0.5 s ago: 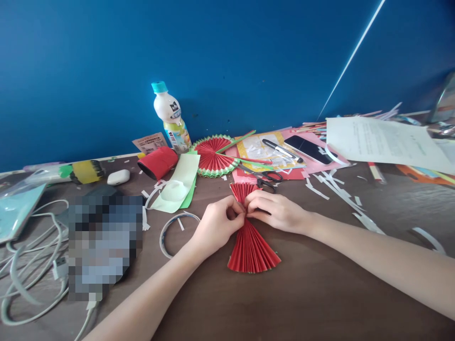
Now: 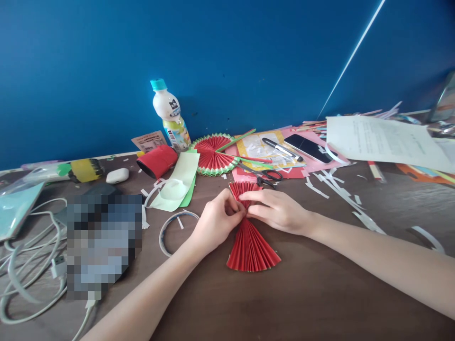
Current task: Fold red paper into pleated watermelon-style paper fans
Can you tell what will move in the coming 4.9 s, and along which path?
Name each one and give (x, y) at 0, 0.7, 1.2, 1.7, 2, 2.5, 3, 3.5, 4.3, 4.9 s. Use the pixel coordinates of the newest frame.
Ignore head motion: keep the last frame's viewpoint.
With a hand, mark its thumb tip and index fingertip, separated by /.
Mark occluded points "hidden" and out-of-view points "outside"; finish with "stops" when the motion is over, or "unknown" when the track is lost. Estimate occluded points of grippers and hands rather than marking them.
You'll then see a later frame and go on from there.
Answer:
left hand: (243, 213)/(236, 213) (244, 212)/(234, 207) (245, 213)/(237, 206) (247, 214)/(238, 207) (247, 215)/(241, 208) (248, 216)/(243, 210) (246, 214)/(241, 209) (247, 215)/(240, 208) (246, 213)/(241, 209) (241, 206)/(240, 204)
right hand: (251, 209)/(242, 207) (252, 215)/(249, 218) (249, 211)/(250, 213) (248, 208)/(251, 210) (248, 208)/(250, 211) (248, 210)/(251, 209) (249, 203)/(250, 203) (247, 212)/(251, 211) stops

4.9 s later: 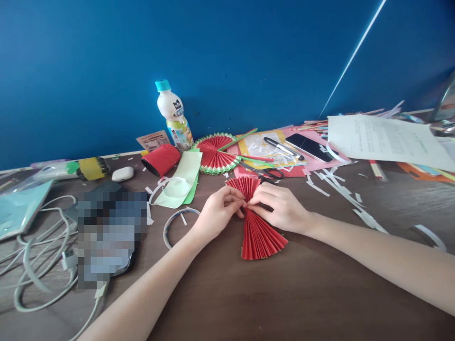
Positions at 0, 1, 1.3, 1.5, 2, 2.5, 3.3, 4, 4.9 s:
left hand: (243, 203)/(241, 200) (245, 204)/(248, 208) (246, 206)/(248, 210) (246, 208)/(248, 211) (245, 209)/(245, 212) (239, 209)/(242, 210) (239, 210)/(242, 211) (243, 207)/(245, 210) (242, 212)/(246, 209)
right hand: (252, 205)/(253, 209) (253, 207)/(258, 212) (255, 208)/(256, 212) (256, 208)/(256, 212) (256, 209)/(254, 212) (255, 210)/(254, 213) (249, 219)/(252, 209) (248, 211)/(252, 210) (250, 206)/(254, 208)

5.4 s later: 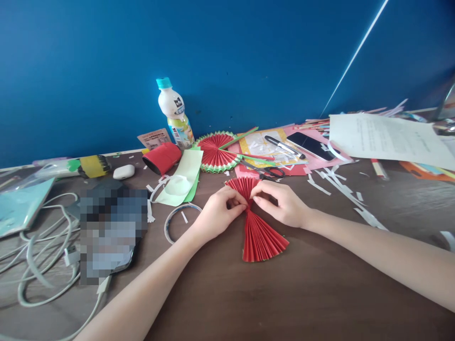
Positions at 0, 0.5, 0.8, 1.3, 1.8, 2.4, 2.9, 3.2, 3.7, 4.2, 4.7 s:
right hand: (255, 200)/(255, 203) (253, 205)/(256, 207) (254, 201)/(257, 204) (253, 209)/(253, 208) (252, 209)/(254, 208) (254, 204)/(255, 207) (252, 197)/(256, 204) (248, 210)/(255, 207) (254, 200)/(253, 206) stops

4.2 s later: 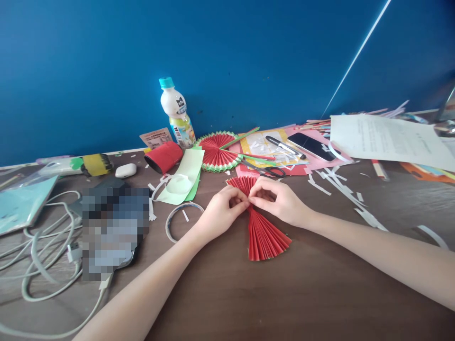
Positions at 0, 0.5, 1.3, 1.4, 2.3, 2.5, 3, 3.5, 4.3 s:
right hand: (252, 200)/(253, 202) (253, 198)/(255, 201) (247, 204)/(251, 199) (246, 204)/(250, 199) (251, 206)/(253, 202) (252, 205)/(254, 204) (254, 205)/(256, 211) (256, 205)/(258, 212) (256, 208)/(259, 214)

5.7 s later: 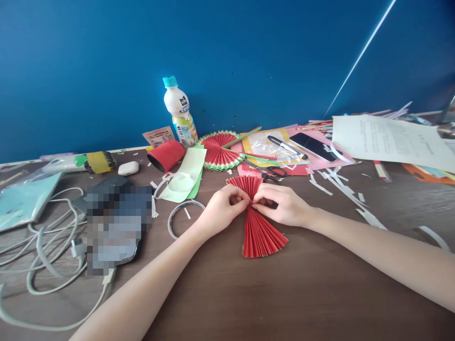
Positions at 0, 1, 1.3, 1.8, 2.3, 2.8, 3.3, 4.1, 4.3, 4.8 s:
left hand: (247, 201)/(248, 204) (245, 202)/(246, 205) (244, 203)/(245, 206) (244, 203)/(244, 206) (244, 204)/(245, 206) (243, 204)/(244, 206) (241, 205)/(242, 209) (240, 207)/(241, 212) stops
right hand: (255, 204)/(257, 207) (258, 205)/(255, 208) (251, 208)/(254, 206) (252, 205)/(255, 208) (252, 208)/(256, 207) (251, 209)/(258, 207) (257, 209)/(264, 210) (262, 211)/(259, 205) (256, 210)/(258, 210) (263, 205)/(266, 211)

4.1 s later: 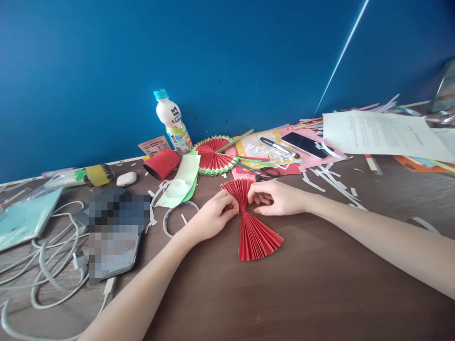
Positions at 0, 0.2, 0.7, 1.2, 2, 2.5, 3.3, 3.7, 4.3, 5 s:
red pleated bow-shaped paper fan: (246, 217) (246, 217) (247, 216) (248, 216) (254, 217) stops
left hand: (234, 210)/(235, 215) (234, 209)/(235, 215) (235, 207)/(234, 215) (234, 207)/(237, 213) (243, 211)/(245, 216) (243, 213)/(244, 221) (247, 214)/(247, 219) (249, 211)/(250, 215) (251, 207)/(249, 209) (249, 208)/(245, 204)
right hand: (255, 213)/(253, 207) (251, 212)/(252, 212) (257, 207)/(260, 212) (256, 209)/(259, 212) (260, 208)/(263, 211) (259, 207)/(266, 208) (257, 207)/(262, 209) (253, 205)/(255, 207) (255, 206)/(257, 207) (254, 211)/(255, 211)

